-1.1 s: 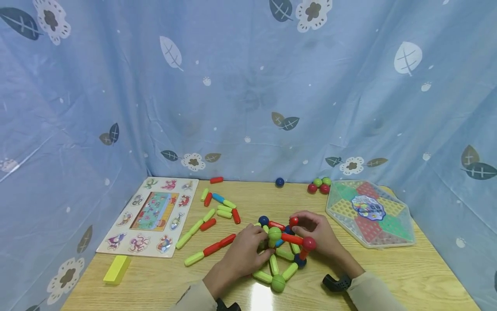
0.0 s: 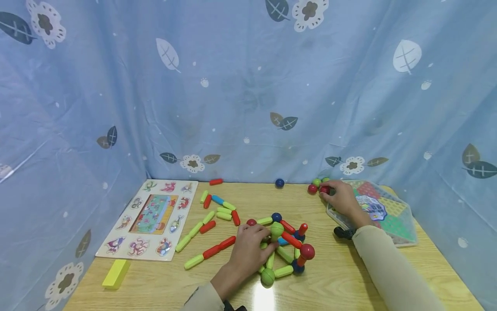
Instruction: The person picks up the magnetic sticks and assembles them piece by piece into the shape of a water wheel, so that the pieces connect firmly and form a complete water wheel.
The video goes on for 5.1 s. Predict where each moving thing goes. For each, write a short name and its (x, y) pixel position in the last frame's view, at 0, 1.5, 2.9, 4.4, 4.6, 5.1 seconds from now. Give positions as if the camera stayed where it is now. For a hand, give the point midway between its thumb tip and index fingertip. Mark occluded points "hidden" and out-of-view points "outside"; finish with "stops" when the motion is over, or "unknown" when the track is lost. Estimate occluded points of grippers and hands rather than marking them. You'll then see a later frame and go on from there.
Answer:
magnetic stick-and-ball wheel structure: (277, 250) (276, 249) (285, 241) (279, 242) stops
red magnetic stick: (302, 231) (301, 229) (308, 245) (290, 265) stops
red magnetic ball: (325, 190) (304, 221) (314, 237) (294, 257) stops
red magnetic stick: (228, 243) (228, 243) (228, 243) (230, 237) (232, 236) (228, 227)
left hand: (278, 243) (275, 244) (278, 233) (232, 239) (233, 238) (230, 228)
right hand: (324, 190) (307, 214) (297, 224) (304, 224) stops

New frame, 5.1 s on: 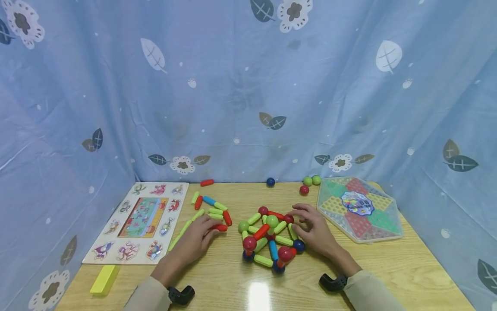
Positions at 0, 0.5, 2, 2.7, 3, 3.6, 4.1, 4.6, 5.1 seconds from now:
red magnetic stick: (281, 263) (281, 263) hidden (272, 258) (270, 257) (262, 257) (256, 256) (253, 244) (251, 231)
red magnetic ball: (285, 253) (284, 253) (277, 249) (275, 249) (273, 247) (264, 248) (258, 248) (251, 234) (246, 213)
red magnetic stick: (220, 227) (224, 232) (261, 243) (258, 242) (257, 239) (251, 236) (249, 233) (251, 220) (258, 204)
left hand: (222, 228) (228, 235) (264, 245) (252, 235) (252, 239) (248, 237) (238, 236) (251, 247) (247, 225)
right hand: (292, 221) (290, 224) (274, 252) (289, 219) (284, 221) (284, 228) (282, 221) (294, 229) (285, 226)

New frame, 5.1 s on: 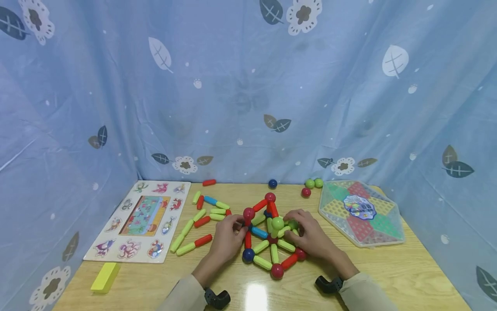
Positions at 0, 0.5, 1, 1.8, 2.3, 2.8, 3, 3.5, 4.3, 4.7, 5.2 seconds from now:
red magnetic stick: (253, 232) (251, 221) stops
red magnetic stick: (203, 240) (203, 240) (203, 240) (210, 233) (223, 223) (247, 237) stops
left hand: (248, 226) (236, 232) (202, 242) (212, 233) (226, 224) (249, 240) (251, 241) (251, 241) (219, 237) (191, 245) (193, 248)
right hand: (287, 228) (289, 235) stops

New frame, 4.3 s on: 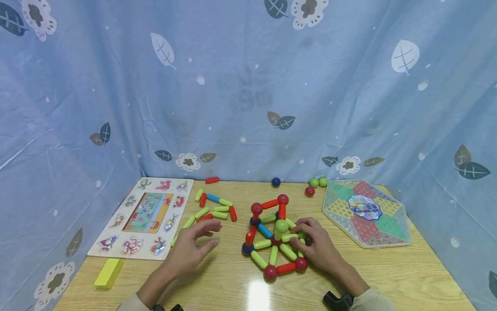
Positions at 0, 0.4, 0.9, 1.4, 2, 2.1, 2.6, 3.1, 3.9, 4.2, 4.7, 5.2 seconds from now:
red magnetic ball: (256, 208) (257, 209) (257, 209) (256, 209) hidden hidden hidden hidden hidden hidden (252, 209) (250, 223)
red magnetic stick: (270, 204) (270, 204) (270, 204) (270, 204) (270, 204) (270, 203) (271, 203) (270, 203) (270, 204) (269, 204) (267, 204) (255, 210)
red magnetic stick: (248, 240) (249, 240) (249, 240) (248, 240) hidden hidden hidden (248, 241) (247, 241) (248, 241) (248, 241) (267, 254)
lime green magnetic stick: (188, 243) (189, 243) (193, 243) (216, 228) (269, 221) (269, 221) (270, 220) (269, 219) stops
left hand: (221, 235) (193, 243) (194, 246) (220, 230) (269, 224) (270, 224) (272, 221) (266, 216) (265, 216) (266, 216) (256, 212) (251, 236)
right hand: (293, 238) (293, 238) (293, 238) (291, 235) (280, 229) (280, 229) (278, 229) (278, 230) (278, 230) (278, 230) (279, 228) (294, 217)

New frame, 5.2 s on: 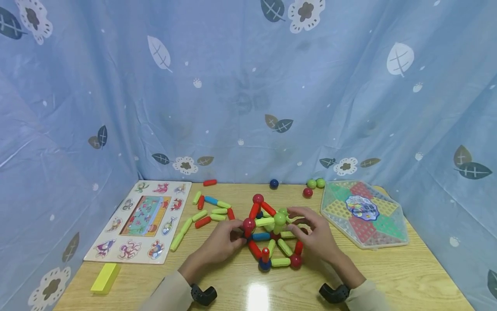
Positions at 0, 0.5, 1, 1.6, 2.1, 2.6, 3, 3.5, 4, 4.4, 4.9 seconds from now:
red magnetic ball: (248, 225) (256, 247) (261, 248) (261, 243) (260, 241) (260, 241) (263, 244) (257, 241) (250, 234) (245, 226) (250, 214)
red magnetic stick: (254, 212) (249, 231) (252, 233) (252, 228) (251, 227) (251, 227) (253, 231) (250, 226) (248, 218) (252, 213) (261, 207)
red magnetic stick: (266, 256) (285, 263) (290, 257) (288, 253) (288, 252) (288, 253) (290, 254) (284, 256) (275, 257) (259, 261) (249, 249)
lime green magnetic stick: (265, 222) (265, 235) (269, 232) (268, 228) (268, 227) (268, 227) (269, 229) (266, 228) (263, 224) (262, 225) (264, 220)
red magnetic ball: (308, 193) (308, 193) (307, 194) (304, 203) (290, 241) (288, 243) (292, 244) (286, 246) (275, 247) (260, 250) (251, 239)
left hand: (250, 238) (257, 264) (262, 264) (260, 259) (260, 257) (260, 257) (263, 261) (257, 257) (253, 248) (247, 239) (249, 226)
right hand: (292, 218) (322, 192) (308, 189) (307, 201) (293, 238) (292, 241) (305, 229) (298, 237) (294, 222) (294, 231) (292, 228)

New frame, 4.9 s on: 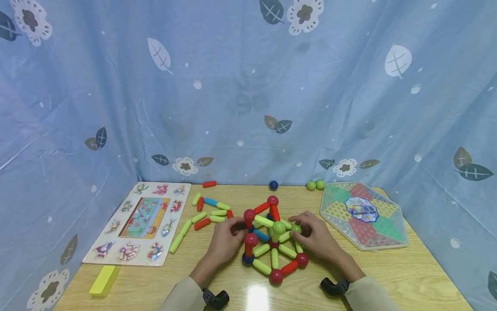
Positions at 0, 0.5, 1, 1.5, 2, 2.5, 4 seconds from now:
magnetic stick-and-ball wheel structure: (274, 241) (275, 243) (276, 244) (275, 244) (275, 244) (276, 244) (278, 252)
red magnetic ball: (249, 215) (253, 215) (253, 215) (252, 215) (253, 215) (253, 215) (261, 216)
red magnetic stick: (261, 208) (266, 209) (266, 209) (266, 210) (266, 209) (266, 210) (277, 214)
lime green magnetic stick: (264, 221) (267, 223) (266, 223) (266, 223) (267, 223) (267, 224) (272, 227)
red magnetic stick: (202, 224) (202, 223) (203, 223) (203, 221) (225, 228) (245, 224) (254, 228)
left hand: (249, 227) (222, 231) (208, 223) (206, 222) (227, 224) (246, 219) (232, 216)
right hand: (292, 229) (295, 234) (296, 235) (296, 235) (296, 236) (296, 236) (301, 249)

